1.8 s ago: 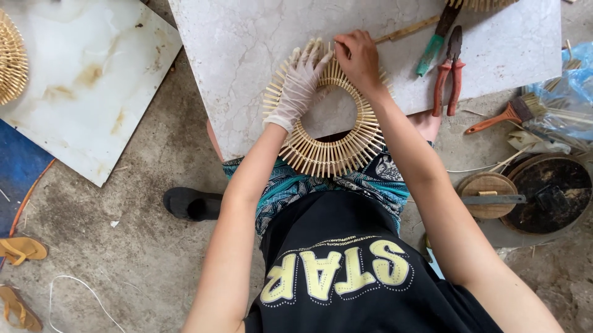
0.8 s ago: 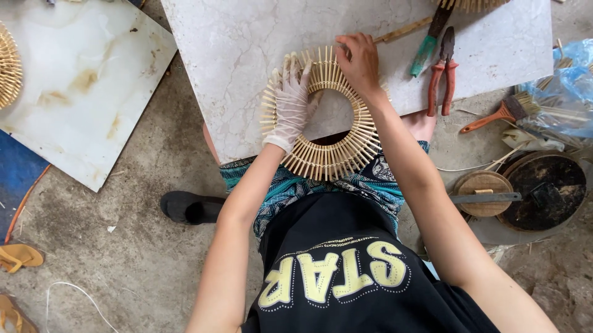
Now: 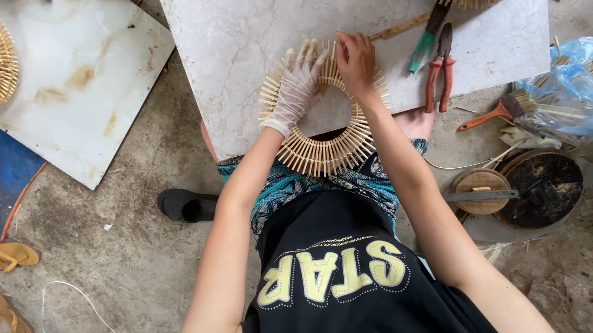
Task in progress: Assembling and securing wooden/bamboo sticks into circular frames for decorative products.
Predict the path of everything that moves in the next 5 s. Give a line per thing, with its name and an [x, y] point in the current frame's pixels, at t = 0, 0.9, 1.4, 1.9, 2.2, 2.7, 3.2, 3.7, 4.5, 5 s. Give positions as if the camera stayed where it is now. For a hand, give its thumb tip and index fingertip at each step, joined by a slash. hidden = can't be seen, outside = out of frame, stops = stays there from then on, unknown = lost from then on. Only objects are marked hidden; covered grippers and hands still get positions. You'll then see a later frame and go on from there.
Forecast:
left hand: [325, 87]/[323, 45] [329, 84]/[333, 48] [320, 85]/[301, 45] [323, 90]/[320, 46] [325, 83]/[322, 45] [326, 83]/[325, 46] [318, 86]/[307, 47] [321, 85]/[309, 48] [326, 84]/[327, 45] [329, 82]/[325, 42]
right hand: [336, 44]/[335, 33] [344, 40]/[345, 33] [310, 40]/[307, 35] [327, 41]/[326, 35] [332, 38]/[332, 34] [341, 39]/[342, 36] [320, 37]/[324, 36] [323, 40]/[321, 37] [345, 38]/[347, 38] [335, 35]/[334, 33]

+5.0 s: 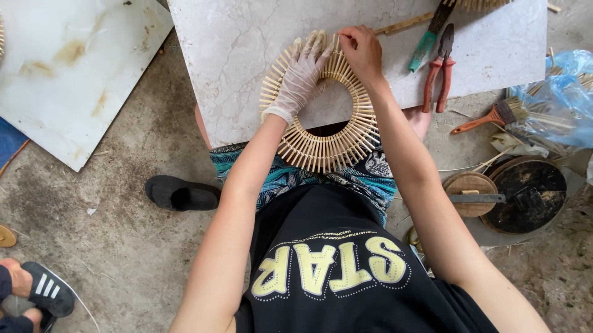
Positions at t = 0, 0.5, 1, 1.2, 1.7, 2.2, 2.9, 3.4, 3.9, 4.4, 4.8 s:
left hand: [332, 82]/[331, 42] [316, 88]/[303, 44] [317, 86]/[301, 45] [318, 85]/[303, 43] [319, 85]/[315, 45] [323, 82]/[323, 44] [309, 86]/[292, 43] [306, 80]/[292, 48] [307, 79]/[297, 48] [308, 80]/[286, 48] [313, 80]/[297, 40]
right hand: [342, 36]/[341, 34] [316, 42]/[315, 36] [314, 41]/[313, 36] [320, 40]/[318, 33] [327, 40]/[327, 36] [339, 40]/[338, 34] [307, 34]/[307, 26] [295, 36]/[294, 31] [298, 36]/[297, 33] [294, 38]/[292, 37] [326, 31]/[325, 26]

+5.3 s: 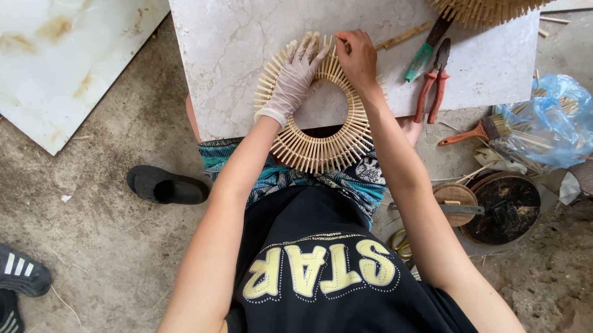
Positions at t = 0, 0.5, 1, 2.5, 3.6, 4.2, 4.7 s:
left hand: [323, 84]/[327, 45] [319, 89]/[308, 48] [323, 89]/[318, 46] [315, 89]/[300, 49] [324, 88]/[322, 47] [326, 84]/[329, 45] [328, 85]/[333, 47]
right hand: [338, 43]/[338, 37] [333, 43]/[333, 36] [335, 45]/[335, 36] [344, 45]/[345, 34] [334, 46]/[334, 40] [344, 46]/[347, 35] [351, 43]/[353, 39]

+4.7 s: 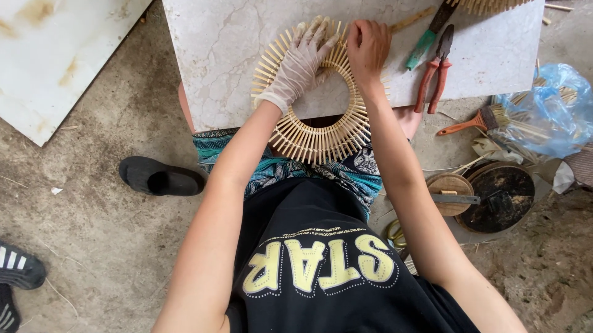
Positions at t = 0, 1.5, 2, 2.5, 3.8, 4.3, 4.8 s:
flat bamboo stick ring: [321, 93] [315, 94] [314, 92] [316, 89] [319, 89] [314, 80] [298, 48]
left hand: [330, 72]/[336, 31] [317, 74]/[318, 28] [319, 72]/[326, 30] [310, 70]/[308, 30] [318, 79]/[324, 42] [340, 115]/[339, 97] [245, 56]/[263, 48]
right hand: [355, 27]/[357, 23] [331, 24]/[329, 15] [346, 26]/[345, 17] [347, 21]/[349, 9] [378, 36]/[370, 43] [502, 299]/[470, 294] [514, 255]/[466, 238]

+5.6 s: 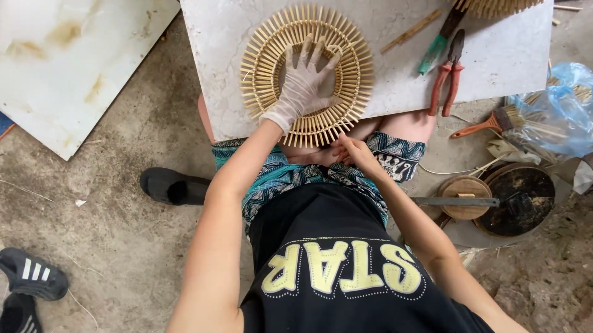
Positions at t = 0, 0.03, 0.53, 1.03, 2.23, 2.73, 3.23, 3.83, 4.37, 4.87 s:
flat bamboo stick ring: [307, 76] [307, 75] [308, 80] [300, 68] outside hidden hidden hidden hidden hidden
left hand: [339, 106]/[337, 51] [341, 105]/[340, 52] [343, 103]/[340, 51] [303, 135]/[304, 102] outside outside [65, 62]/[79, 64] outside outside [78, 123]/[85, 118]
right hand: [342, 137]/[333, 149] [343, 134]/[333, 146] [362, 123]/[343, 134] [361, 110]/[333, 115] outside unknown

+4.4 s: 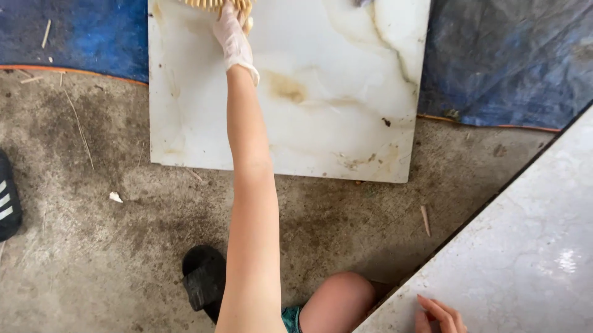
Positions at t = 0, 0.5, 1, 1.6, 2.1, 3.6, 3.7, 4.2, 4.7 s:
short stack of bamboo stick rings: [215, 4] [266, 66] [322, 156] [414, 169] outside hidden hidden hidden hidden
left hand: outside [280, 143]/[284, 137] [264, 212]/[262, 196] [308, 197]/[327, 180] [512, 196]/[513, 174] outside outside outside outside
right hand: [421, 309]/[424, 301] [406, 273]/[410, 259] [421, 157]/[401, 159] [510, 203]/[493, 186] outside unknown

